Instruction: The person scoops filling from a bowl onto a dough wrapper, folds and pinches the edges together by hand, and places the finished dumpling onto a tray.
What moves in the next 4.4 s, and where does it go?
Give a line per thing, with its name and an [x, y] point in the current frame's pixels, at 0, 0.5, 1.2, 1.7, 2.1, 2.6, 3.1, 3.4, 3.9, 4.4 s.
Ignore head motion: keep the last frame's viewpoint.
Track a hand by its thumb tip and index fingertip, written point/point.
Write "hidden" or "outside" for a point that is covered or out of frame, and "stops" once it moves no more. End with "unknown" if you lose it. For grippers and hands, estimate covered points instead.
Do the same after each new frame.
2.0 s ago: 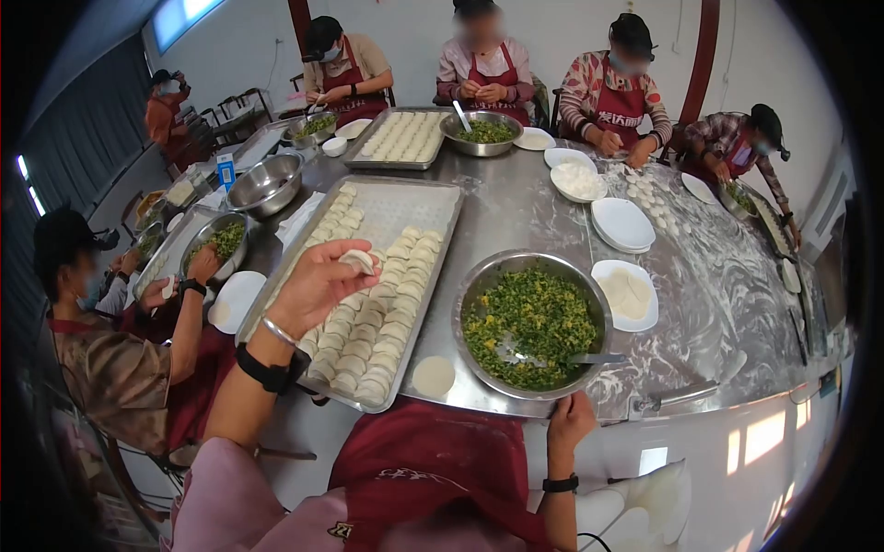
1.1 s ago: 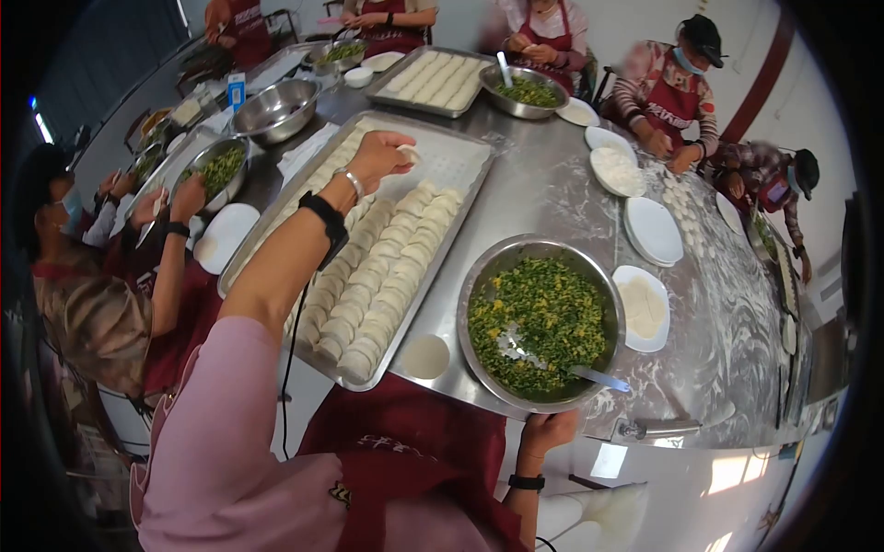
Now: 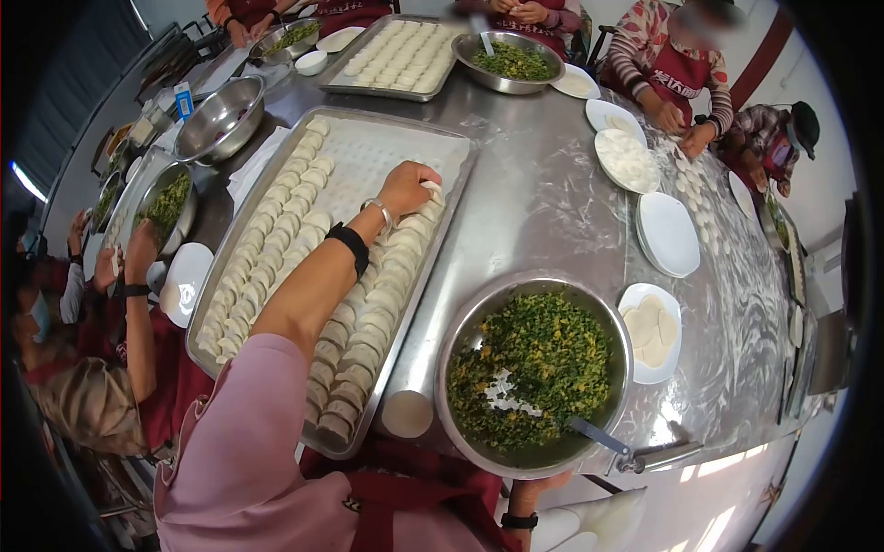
dumpling dough wrapper: [407, 414] [407, 414] [407, 414] [407, 414] [407, 414] [403, 412] [400, 438] [398, 450] [393, 471] [392, 475]
left hand: [430, 193]/[437, 186] [426, 192]/[437, 186] [346, 201]/[366, 171] [278, 501]/[298, 488] [338, 508]/[356, 497] [365, 498]/[379, 488] [374, 485]/[393, 478] [359, 474]/[397, 468] [389, 480]/[410, 478] [386, 486]/[406, 481]
right hand: [552, 455]/[558, 444] [556, 454]/[563, 437] [535, 452]/[555, 446] [519, 462]/[525, 454] [482, 453]/[486, 445] [398, 452]/[404, 422] [395, 452]/[387, 438] [369, 488]/[361, 468] [576, 485]/[594, 467] [580, 445]/[587, 439]

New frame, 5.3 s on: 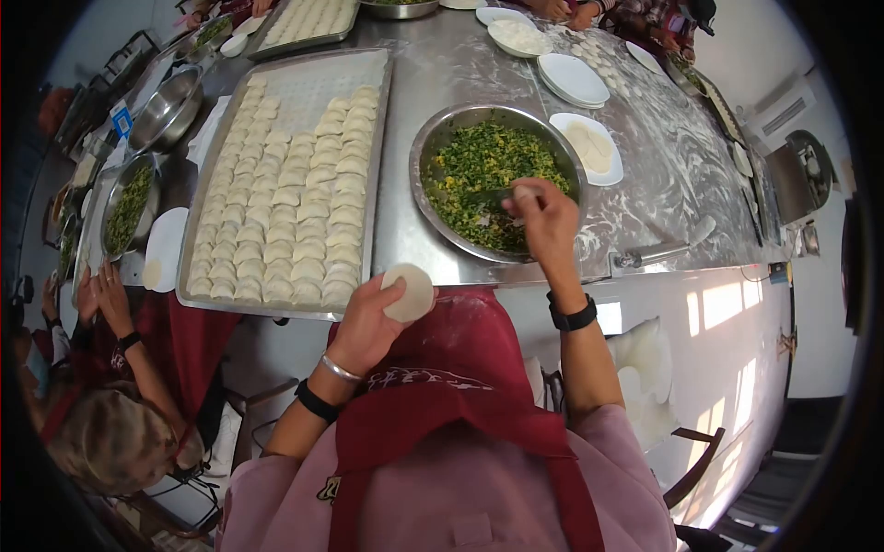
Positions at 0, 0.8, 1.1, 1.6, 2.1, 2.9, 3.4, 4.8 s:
dumpling dough wrapper: [407, 293] [405, 222] [397, 207] [428, 182] [401, 205] [399, 193] [424, 184] [425, 184]
flat metal filling spoon: [495, 196] [490, 200] [497, 189] [456, 200] [538, 215] [499, 180] [472, 203] [478, 187]
left hand: [401, 278]/[419, 274] [389, 199]/[414, 197] [386, 182]/[410, 179] [404, 145]/[442, 144] [373, 176]/[411, 176] [375, 166]/[408, 163] [402, 150]/[437, 148] [404, 150]/[438, 145]
right hand: [518, 193]/[513, 186] [517, 194]/[508, 194] [526, 190]/[514, 190] [486, 231]/[478, 216] [554, 198]/[551, 202] [531, 184]/[519, 181] [502, 230]/[493, 213] [511, 210]/[507, 194]

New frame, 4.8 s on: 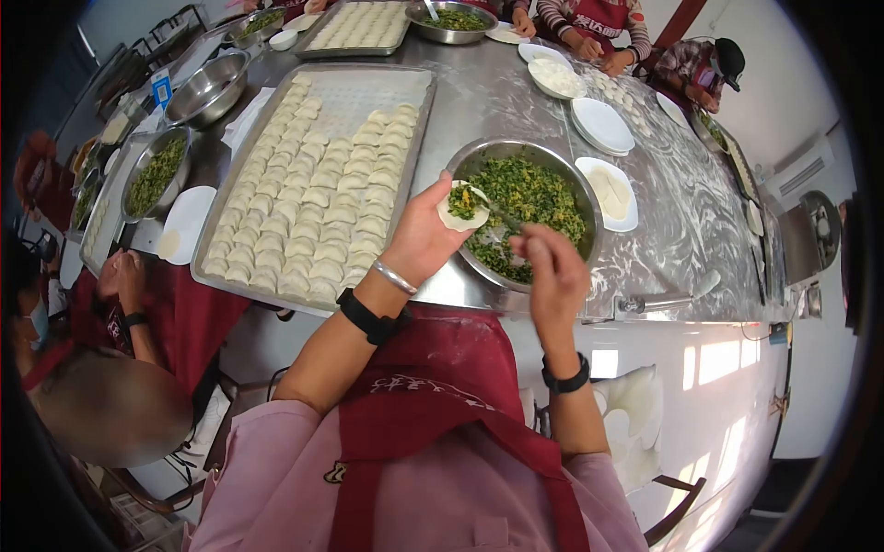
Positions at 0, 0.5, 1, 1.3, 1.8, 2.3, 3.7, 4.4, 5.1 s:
dumpling dough wrapper: [463, 206] [465, 235] [446, 250] [450, 243] [467, 235] [452, 230] [488, 273] [489, 240] [493, 245]
flat metal filling spoon: [504, 217] [525, 236] [503, 242] [497, 253] [511, 236] hidden hidden hidden hidden
left hand: [443, 172]/[474, 173] [442, 198]/[480, 203] [454, 237]/[459, 224] [442, 222]/[468, 224] [448, 206]/[482, 213] [432, 200]/[465, 206] [482, 261]/[504, 253] [487, 243]/[490, 215] [491, 247]/[497, 221]
right hand: [533, 242]/[530, 227] [572, 242]/[559, 237] [546, 243]/[538, 236] [540, 251]/[530, 245] [554, 241]/[542, 236] [551, 279]/[549, 268] [496, 279]/[502, 270] [512, 257]/[523, 236] [510, 258]/[510, 238]

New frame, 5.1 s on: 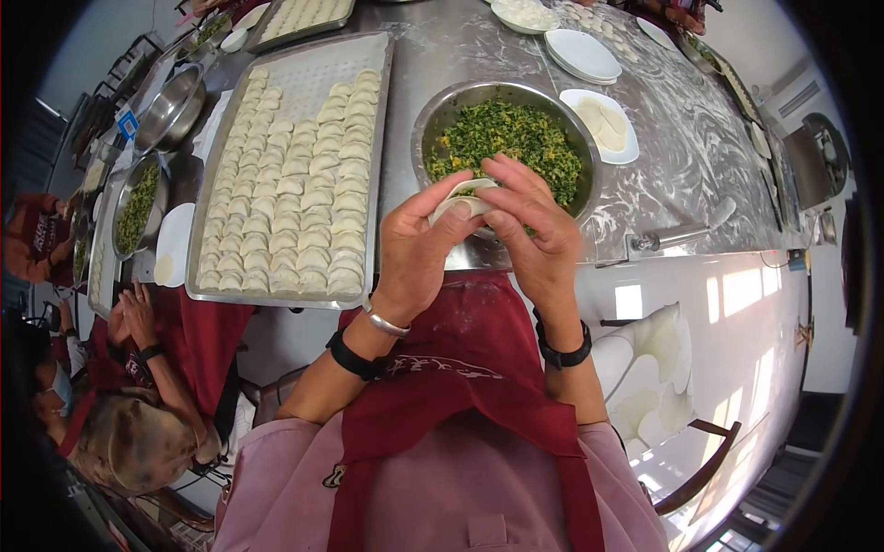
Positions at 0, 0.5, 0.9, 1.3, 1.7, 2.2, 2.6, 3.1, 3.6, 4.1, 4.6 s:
dumpling dough wrapper: [466, 201] [468, 203] [464, 190] [465, 202] [469, 207] [465, 217] [453, 227] [455, 224] [452, 224] [450, 234] [456, 243]
left hand: [462, 205]/[468, 173] [470, 203]/[479, 178] [456, 196]/[459, 166] [462, 208]/[465, 178] [465, 213]/[472, 182] [463, 222]/[470, 191] [463, 228]/[472, 197] [464, 231]/[469, 190] [464, 237]/[463, 193] [459, 242]/[469, 203] [465, 251]/[476, 207]
right hand: [488, 213]/[483, 190] [488, 195]/[493, 170] [484, 198]/[492, 175] [487, 201]/[489, 185] [480, 208]/[481, 186] [473, 224]/[477, 192] [471, 231]/[470, 208] [474, 227]/[471, 204] [470, 224]/[469, 210] [460, 241]/[456, 215] [449, 253]/[447, 223]

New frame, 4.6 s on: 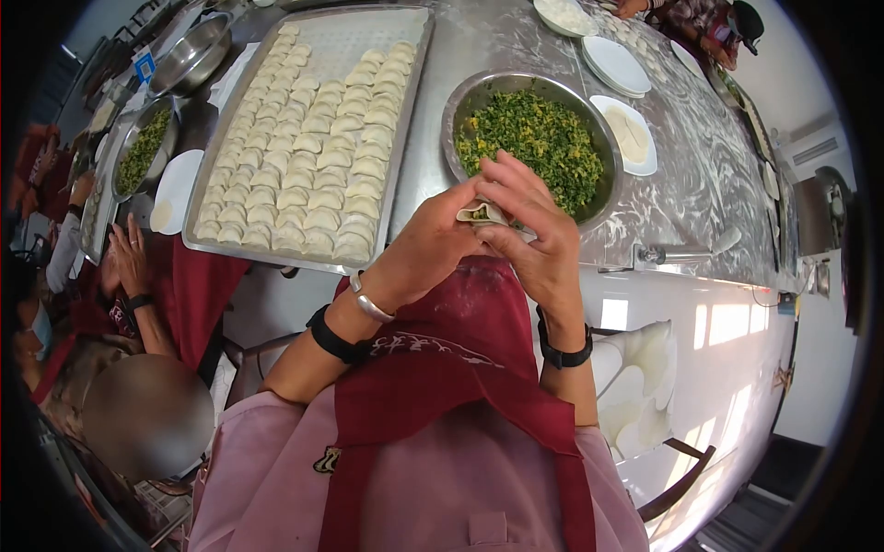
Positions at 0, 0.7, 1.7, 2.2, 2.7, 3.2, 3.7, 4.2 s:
dumpling dough wrapper: [488, 218] [479, 225] [481, 236] [466, 237] [473, 236] [475, 235] [477, 248] [472, 267]
left hand: [498, 228]/[511, 186] [484, 227]/[489, 176] [479, 253]/[488, 216] [480, 249]/[484, 205] [457, 229]/[483, 202] [459, 231]/[483, 198] [442, 213]/[494, 214] [441, 211]/[498, 236]
right hand: [480, 228]/[482, 196] [476, 222]/[477, 203] [466, 235]/[467, 208] [466, 255]/[468, 188] [471, 226]/[472, 180] [487, 225]/[490, 210] [485, 246]/[484, 224] [480, 274]/[475, 250]

